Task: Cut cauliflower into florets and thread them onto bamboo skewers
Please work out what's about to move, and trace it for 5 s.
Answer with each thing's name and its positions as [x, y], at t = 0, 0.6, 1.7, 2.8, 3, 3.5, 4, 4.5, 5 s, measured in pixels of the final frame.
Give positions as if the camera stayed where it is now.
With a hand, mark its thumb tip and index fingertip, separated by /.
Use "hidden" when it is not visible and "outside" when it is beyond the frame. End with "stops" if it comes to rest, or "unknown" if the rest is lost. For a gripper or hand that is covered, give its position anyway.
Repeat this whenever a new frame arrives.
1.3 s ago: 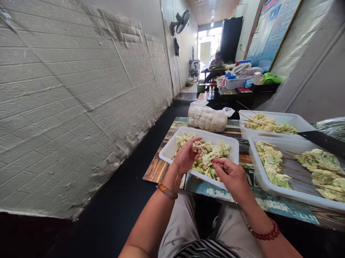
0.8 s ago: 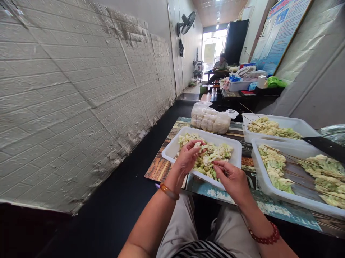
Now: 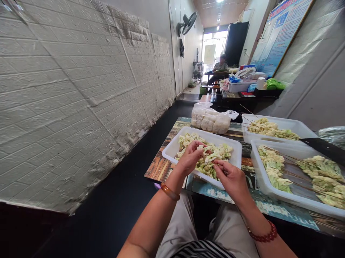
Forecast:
bamboo skewer with cauliflower florets: [216, 164] [217, 164] [219, 161] [223, 159] [221, 160] [217, 161] stops
left hand: [206, 150]/[204, 147] [204, 151]/[202, 145] [199, 148]/[199, 144] [209, 151]/[205, 150] [204, 150]/[201, 147] [202, 144]/[204, 144] [202, 147]/[202, 141] stops
right hand: [215, 166]/[212, 163] [217, 165]/[214, 163] [219, 164]/[217, 161] [222, 163]/[221, 158] [222, 163]/[220, 159] [217, 165]/[214, 162] stops

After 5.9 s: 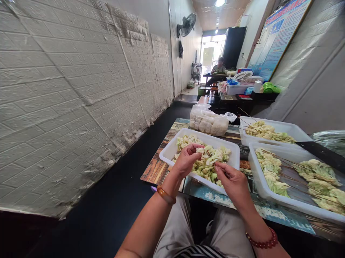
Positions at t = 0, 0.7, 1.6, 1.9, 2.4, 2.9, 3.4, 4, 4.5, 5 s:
left hand: [203, 155]/[204, 148] [206, 155]/[205, 151] [206, 157]/[206, 158] [206, 158]/[206, 157] [205, 157]/[204, 157] [206, 160]/[208, 160] [210, 159]/[210, 157] [205, 157]/[207, 146] [207, 156]/[208, 158] [206, 157]/[203, 159]
right hand: [216, 168]/[213, 165] [215, 170]/[213, 166] [216, 170]/[213, 168] [215, 169]/[213, 169] [215, 170]/[212, 172] [213, 166]/[212, 169] [213, 166]/[211, 166] [215, 167]/[212, 165] [211, 166]/[208, 166] [210, 167]/[208, 168]

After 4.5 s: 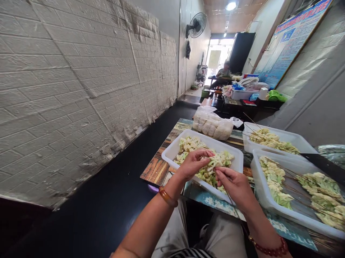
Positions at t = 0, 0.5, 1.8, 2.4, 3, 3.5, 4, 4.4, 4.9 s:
bamboo skewer with cauliflower florets: [217, 168] [216, 169] [219, 166] [220, 166] [220, 165] [221, 168] [227, 166] [223, 166] [220, 169]
left hand: [213, 160]/[213, 162] [211, 160]/[208, 162] [214, 160]/[211, 157] [213, 157]/[212, 157] [210, 151]/[213, 155] [207, 147]/[210, 151] [206, 147]/[209, 151] [212, 154]/[213, 156] [214, 158]/[211, 159]
right hand: [216, 171]/[212, 170] [215, 171]/[212, 172] [217, 167]/[215, 165] [218, 167]/[214, 169] [219, 168]/[216, 166] [220, 171]/[219, 172] [226, 167]/[222, 169] [222, 168]/[217, 169] [219, 170]/[216, 171]

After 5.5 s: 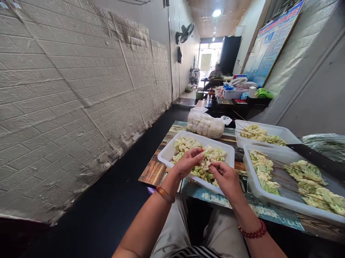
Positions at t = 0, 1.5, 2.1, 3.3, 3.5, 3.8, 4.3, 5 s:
bamboo skewer with cauliflower florets: [211, 165] [214, 159] [210, 163] [232, 142] [232, 143] [239, 144] [221, 156] [214, 156]
small cauliflower floret: [202, 156] [203, 157] [206, 153] [201, 167] [197, 162] [203, 169] [199, 146] [200, 151]
left hand: [206, 157]/[206, 154] [209, 151]/[206, 152] [215, 155]/[212, 156] [209, 168]/[207, 170] [202, 163]/[201, 165] [205, 172]/[203, 172] [203, 146]/[202, 146] [204, 149]/[201, 152]
right hand: [209, 166]/[208, 167] [214, 157]/[220, 147] [219, 155]/[214, 154] [236, 141]/[235, 141] [238, 140]/[237, 141] [249, 136]/[249, 136] [221, 154]/[220, 154] [212, 158]/[212, 155]

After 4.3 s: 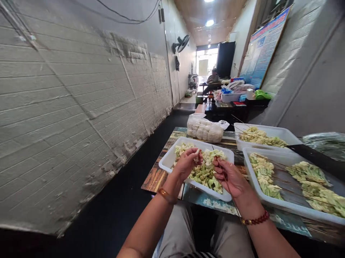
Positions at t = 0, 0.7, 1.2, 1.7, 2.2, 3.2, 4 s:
bamboo skewer with cauliflower florets: [218, 162] [212, 162] [212, 169] [213, 168] stops
small cauliflower floret: [197, 153] [199, 158] [197, 157] [199, 159] [201, 162] [202, 163] [200, 158]
left hand: [200, 153]/[200, 153] [202, 156]/[199, 158] [200, 156]/[201, 159] [197, 153]/[202, 156] [207, 163]/[206, 160] [210, 168]/[207, 165] [203, 154]/[205, 156]
right hand: [218, 160]/[217, 160] [210, 165]/[210, 161] [212, 170]/[209, 168] [212, 169]/[209, 169] [213, 171]/[209, 170] [215, 173]/[211, 172] [214, 170]/[211, 170]

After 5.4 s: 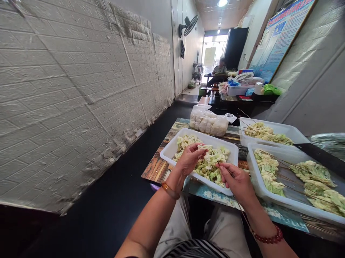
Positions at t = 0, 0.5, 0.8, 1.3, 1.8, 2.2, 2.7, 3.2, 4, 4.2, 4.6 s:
left hand: [206, 150]/[205, 146] [207, 150]/[207, 147] [208, 150]/[207, 147] [209, 150]/[208, 148] [207, 149]/[206, 150] [207, 149]/[206, 153] [208, 150]/[205, 153] stops

